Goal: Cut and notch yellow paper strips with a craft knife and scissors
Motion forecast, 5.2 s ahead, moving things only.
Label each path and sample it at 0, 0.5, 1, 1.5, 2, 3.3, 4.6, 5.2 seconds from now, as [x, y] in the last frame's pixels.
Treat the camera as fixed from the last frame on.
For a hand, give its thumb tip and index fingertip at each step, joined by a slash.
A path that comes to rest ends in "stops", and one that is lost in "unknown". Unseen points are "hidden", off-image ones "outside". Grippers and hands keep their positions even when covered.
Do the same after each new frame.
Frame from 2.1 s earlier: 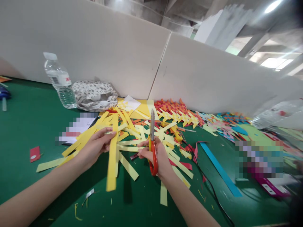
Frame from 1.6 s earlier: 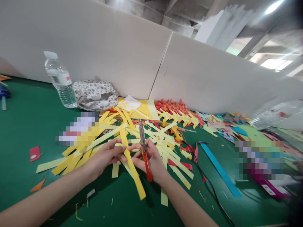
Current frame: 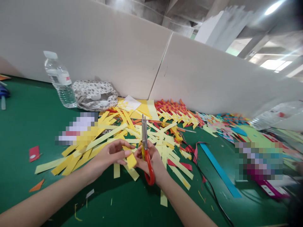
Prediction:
red and yellow handled scissors: [146, 150] [146, 148] [145, 148] [145, 148] [145, 148] [160, 137] [147, 148] [138, 152]
bright yellow paper strip: [131, 160] [126, 147] [127, 148] [128, 149] [128, 148] [135, 143] [125, 141] [115, 131]
left hand: [131, 148]/[131, 147] [128, 144]/[125, 133] [128, 142]/[129, 142] [127, 142]/[128, 144] [127, 141]/[128, 141] [126, 143]/[125, 142] [127, 143]/[125, 146] [121, 138]/[120, 141]
right hand: [129, 162]/[141, 150] [132, 156]/[142, 148] [131, 156]/[143, 149] [131, 158]/[144, 150] [131, 158]/[143, 150] [146, 142]/[156, 139] [132, 156]/[143, 148] [131, 163]/[141, 146]

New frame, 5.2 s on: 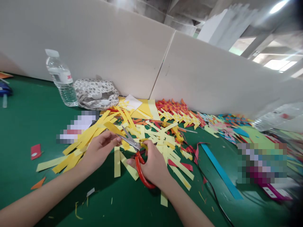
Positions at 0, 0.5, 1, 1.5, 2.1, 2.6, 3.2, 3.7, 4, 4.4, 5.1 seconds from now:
red and yellow handled scissors: [139, 152] [138, 153] [139, 152] [139, 153] [139, 152] [138, 153] [137, 155] [137, 154] [137, 154] [137, 155] [145, 150]
bright yellow paper strip: [116, 131] [117, 132] [115, 130] [117, 134] [120, 137] [121, 141] [123, 145] [124, 148] [124, 149] [125, 152] [129, 154]
left hand: [122, 138]/[120, 141] [122, 140]/[121, 143] [122, 139]/[122, 142] [123, 139]/[122, 142] [122, 137]/[119, 137] [120, 136]/[118, 138] [123, 139]/[121, 141] [125, 142]/[124, 143] [126, 143]/[124, 143] [128, 148]/[127, 147] [133, 150]/[126, 153]
right hand: [131, 163]/[142, 145] [130, 163]/[140, 147] [130, 162]/[141, 149] [130, 161]/[144, 154] [130, 160]/[145, 155] [130, 161]/[142, 155] [130, 162]/[141, 156] [133, 161]/[141, 156] [132, 163]/[143, 158] [131, 165]/[142, 157] [133, 158]/[144, 155]

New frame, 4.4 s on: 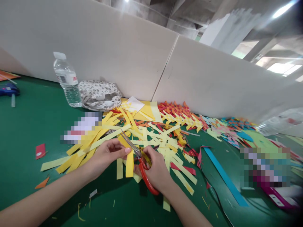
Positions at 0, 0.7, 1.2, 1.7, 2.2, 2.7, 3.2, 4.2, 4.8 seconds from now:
red and yellow handled scissors: [140, 157] [148, 153] [146, 153] [151, 150] [152, 150] [143, 153] stops
bright yellow paper strip: [129, 154] [133, 157] [131, 150] [130, 147] [130, 143] [116, 129] [117, 131] [118, 133] [110, 129]
left hand: [131, 150]/[130, 150] [136, 152]/[130, 155] [131, 146]/[127, 149] [128, 141]/[124, 144] [137, 156]/[133, 160] [126, 139]/[124, 142] [128, 143]/[126, 146] [130, 144]/[126, 148] [124, 136]/[122, 140]
right hand: [134, 167]/[145, 160] [136, 160]/[147, 157] [132, 167]/[144, 155] [136, 161]/[147, 151] [136, 160]/[148, 151] [137, 160]/[146, 148] [135, 162]/[145, 149] [136, 159]/[149, 156] [137, 161]/[146, 148]

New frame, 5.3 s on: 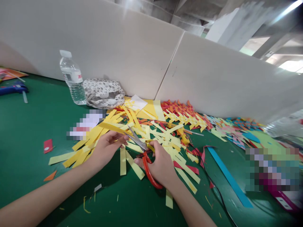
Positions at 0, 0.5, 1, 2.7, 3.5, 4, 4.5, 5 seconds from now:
red and yellow handled scissors: [146, 151] [146, 151] [145, 152] [158, 144] [162, 143] [164, 143] [168, 142] [169, 142]
bright yellow paper strip: [115, 129] [115, 128] [116, 127] [136, 148] stops
left hand: [129, 136]/[126, 139] [129, 136]/[127, 139] [129, 136]/[127, 139] [123, 136]/[124, 136] [136, 158]/[131, 161] [137, 159]/[128, 156] [138, 155]/[127, 152] [137, 155]/[126, 152]
right hand: [140, 159]/[148, 147] [140, 159]/[149, 151] [138, 158]/[152, 154] [147, 144]/[152, 145] [146, 150]/[157, 143] [147, 149]/[157, 143] [152, 146]/[161, 142] [154, 144]/[163, 142]

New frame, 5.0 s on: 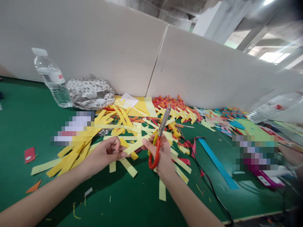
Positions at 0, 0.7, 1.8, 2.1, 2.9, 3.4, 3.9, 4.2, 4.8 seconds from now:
red and yellow handled scissors: [159, 137] [163, 136] [152, 142] [152, 142] [143, 148] [145, 146] [142, 148] [137, 149] [136, 150]
pale yellow paper strip: [136, 146] [136, 144] [126, 162] [127, 162] [124, 148] [124, 143] [122, 143] [114, 132] [113, 134]
left hand: [127, 153]/[116, 151] [128, 150]/[112, 149] [129, 163]/[116, 155] [130, 161]/[117, 155] [125, 148]/[123, 151] [124, 144]/[121, 143] [124, 144]/[121, 146] [119, 136]/[115, 139] [118, 136]/[114, 140]
right hand: [143, 140]/[153, 137] [148, 136]/[156, 136] [134, 148]/[145, 142] [135, 148]/[146, 141] [126, 159]/[137, 150] [128, 156]/[140, 147] [128, 156]/[139, 149] [130, 158]/[140, 143] [127, 161]/[139, 149]

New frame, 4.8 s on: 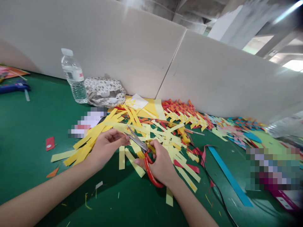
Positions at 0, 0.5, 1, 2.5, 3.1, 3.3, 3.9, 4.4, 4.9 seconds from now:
red and yellow handled scissors: [146, 151] [146, 152] [146, 152] [146, 153] [145, 153] [146, 152] [153, 148] [155, 146] [159, 144]
pale yellow paper strip: [126, 133] [129, 137] [133, 143] [135, 147] [136, 151] [137, 153] [137, 149] [135, 147] [138, 162]
left hand: [131, 136]/[127, 139] [131, 136]/[127, 138] [133, 140]/[131, 140] [130, 137]/[127, 139] [132, 140]/[129, 141] [134, 143]/[130, 142] [134, 142]/[130, 143] [133, 139]/[129, 140] [141, 155]/[137, 156]
right hand: [137, 161]/[148, 150] [137, 160]/[152, 153] [137, 160]/[151, 153] [142, 161]/[150, 155] [144, 158]/[150, 156] [141, 158]/[150, 156] [138, 162]/[147, 151] [140, 160]/[147, 149] [143, 155]/[151, 147]

